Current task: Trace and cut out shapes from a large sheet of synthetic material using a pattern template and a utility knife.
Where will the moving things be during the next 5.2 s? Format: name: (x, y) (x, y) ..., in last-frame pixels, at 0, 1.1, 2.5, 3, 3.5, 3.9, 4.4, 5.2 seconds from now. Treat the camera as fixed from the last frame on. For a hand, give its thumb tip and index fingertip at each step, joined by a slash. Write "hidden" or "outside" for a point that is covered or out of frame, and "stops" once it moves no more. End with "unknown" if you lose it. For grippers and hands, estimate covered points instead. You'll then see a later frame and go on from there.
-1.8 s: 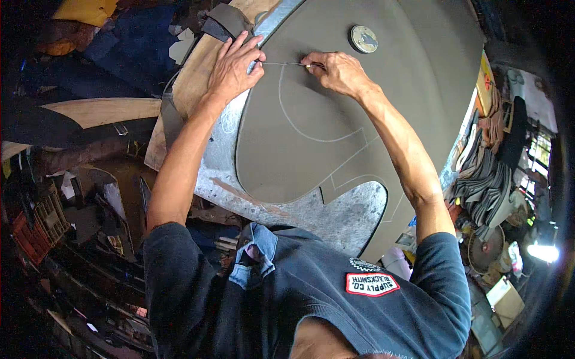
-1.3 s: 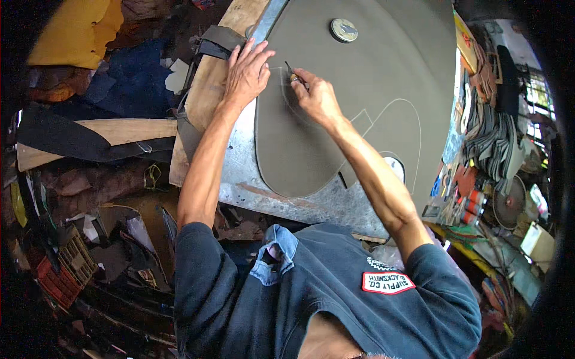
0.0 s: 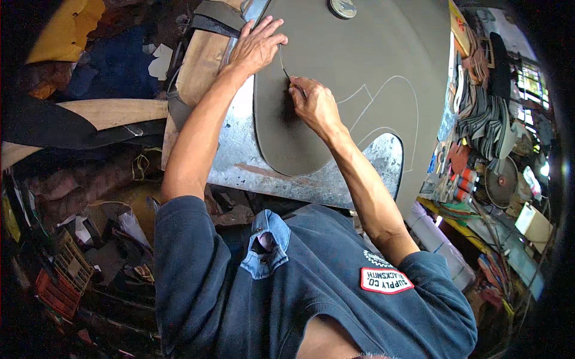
slim utility knife: (291, 81) (314, 101) (343, 103) (351, 98) (353, 96) (362, 84) (368, 77) (366, 93)
left hand: (272, 43)/(281, 39) (307, 118)/(298, 75) (332, 120)/(319, 78) (337, 117)/(323, 78) (351, 109)/(338, 76) unknown
right hand: (295, 88)/(294, 80) (323, 107)/(318, 100) (350, 102)/(342, 98) (358, 98)/(351, 95) (359, 94)/(352, 91) (371, 84)/(361, 83) (374, 77)/(365, 75) (371, 100)/(368, 91)

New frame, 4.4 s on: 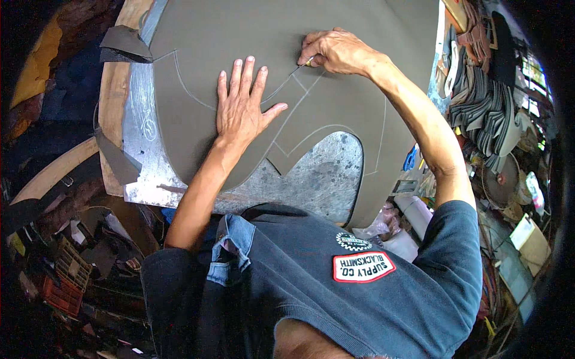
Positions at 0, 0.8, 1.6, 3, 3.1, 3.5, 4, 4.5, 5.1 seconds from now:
slim utility knife: (307, 62) (304, 84) (313, 101) (289, 129) (279, 142) (251, 186) (233, 215) (243, 189) (281, 179)
curved olive-grey cutout: (199, 144) (199, 144) (199, 144) (199, 144) (199, 144) (199, 144) (199, 144) (217, 135) (202, 96)
left hand: (284, 106)/(263, 68) (285, 77)/(287, 59) (284, 76)/(286, 70) (303, 92)/(315, 96) (301, 90)/(315, 95) (306, 89)/(318, 92) (298, 77)/(314, 73) (204, 185)/(211, 189) (187, 135)/(196, 124)
right hand: (316, 60)/(304, 59) (310, 92)/(307, 80) (321, 111)/(317, 101) (287, 128)/(295, 122) (276, 142)/(285, 134) (249, 182)/(258, 175) (230, 216)/(238, 207) (238, 192)/(248, 181) (278, 179)/(286, 168)

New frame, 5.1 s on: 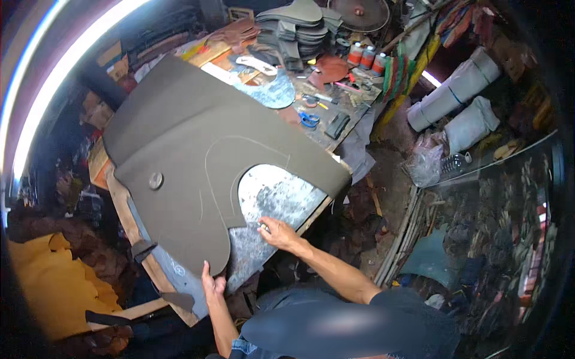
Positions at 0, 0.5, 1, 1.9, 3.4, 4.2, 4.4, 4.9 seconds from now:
slim utility knife: (265, 228) (273, 215) (239, 248) (282, 17) (306, 18) (308, 14) (306, 16) (303, 18)
curved olive-grey cutout: (198, 241) (209, 258) (205, 258) (268, 45) (297, 13) stops
left hand: (203, 260)/(208, 254) (207, 271)/(211, 266) (211, 273)/(222, 265) (279, 189)/(266, 180) (280, 198)/(267, 187) (283, 196)/(269, 188) unknown
right hand: (260, 229)/(261, 221) (266, 216)/(270, 210) (223, 257)/(230, 253) (280, 24)/(275, 20) (297, 21)/(301, 13) stops

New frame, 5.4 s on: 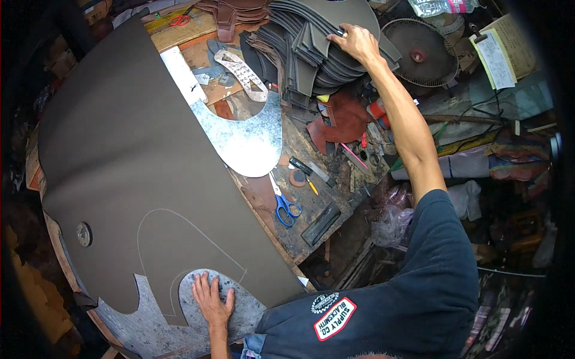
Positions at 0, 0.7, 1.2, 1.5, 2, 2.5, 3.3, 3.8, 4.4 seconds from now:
slim utility knife: (344, 34) (337, 33) (303, 115) (274, 188) (183, 310) (175, 305) (192, 305) (357, 261) (374, 227)
curved olive-grey cutout: (341, 15) (338, 14) (314, 23) (262, 146) stops
small olive-grey scrap: hidden hidden (177, 321) (177, 321) (177, 321) (177, 321) (178, 319) (356, 257) hidden
left hand: (230, 291)/(216, 280) (228, 292)/(214, 280) (238, 280)/(223, 268) (218, 287)/(207, 280) (174, 307)/(164, 299) (171, 304)/(168, 297) (171, 300)/(168, 292) (177, 298)/(164, 290) (150, 283)/(137, 273)
right hand: (330, 35)/(341, 27) (326, 34)/(339, 27) (341, 38)/(340, 28) (259, 194)/(263, 187) (191, 314)/(179, 308) (184, 310)/(175, 302) (202, 310)/(182, 307) (355, 264)/(359, 250) (369, 216)/(370, 211)

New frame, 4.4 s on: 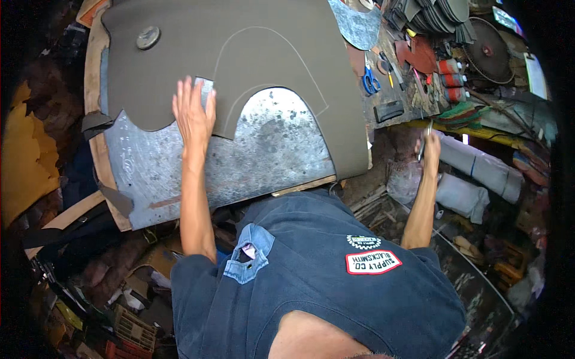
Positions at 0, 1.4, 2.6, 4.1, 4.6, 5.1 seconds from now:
slim utility knife: (424, 144) (218, 70) (242, 34) (282, 36) (309, 65) (339, 127)
left hand: (212, 93)/(201, 80) (235, 82)/(201, 68) (232, 85)/(202, 69) (286, 52)/(266, 26) (286, 52)/(264, 24) (285, 48)/(260, 20)
right hand: (425, 130)/(425, 129) (224, 64)/(217, 66) (245, 30)/(240, 31) (285, 35)/(282, 32) (301, 54)/(302, 54) (334, 115)/(336, 114)

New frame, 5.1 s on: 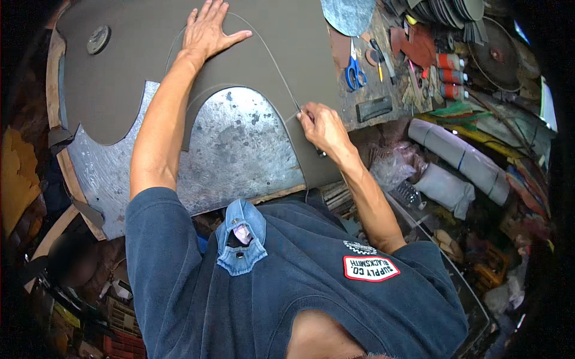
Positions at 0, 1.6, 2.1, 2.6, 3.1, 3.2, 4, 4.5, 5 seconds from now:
slim utility knife: (309, 127) (287, 116) (311, 99) (322, 97) (201, 119) (196, 117) (304, 123) (301, 128) (306, 124)
curved olive-grey cutout: (229, 58) (229, 58) (229, 58) (229, 58) (229, 58) (229, 58) (216, 39) (100, 37) (132, 107)
left hand: (249, 34)/(221, 1) (277, 127)/(272, 121) (277, 127)/(273, 122) (233, 126)/(225, 118) (163, 124)/(157, 114) (163, 122)/(158, 113) (184, 43)/(186, 33) (70, 61)/(77, 31) (128, 135)/(125, 118)
right hand: (303, 115)/(306, 112) (300, 113)/(289, 113) (319, 96)/(310, 96) (324, 102)/(317, 97) (213, 133)/(195, 124) (205, 128)/(186, 118) (307, 106)/(301, 96) (305, 104)/(296, 97) (308, 104)/(300, 95)

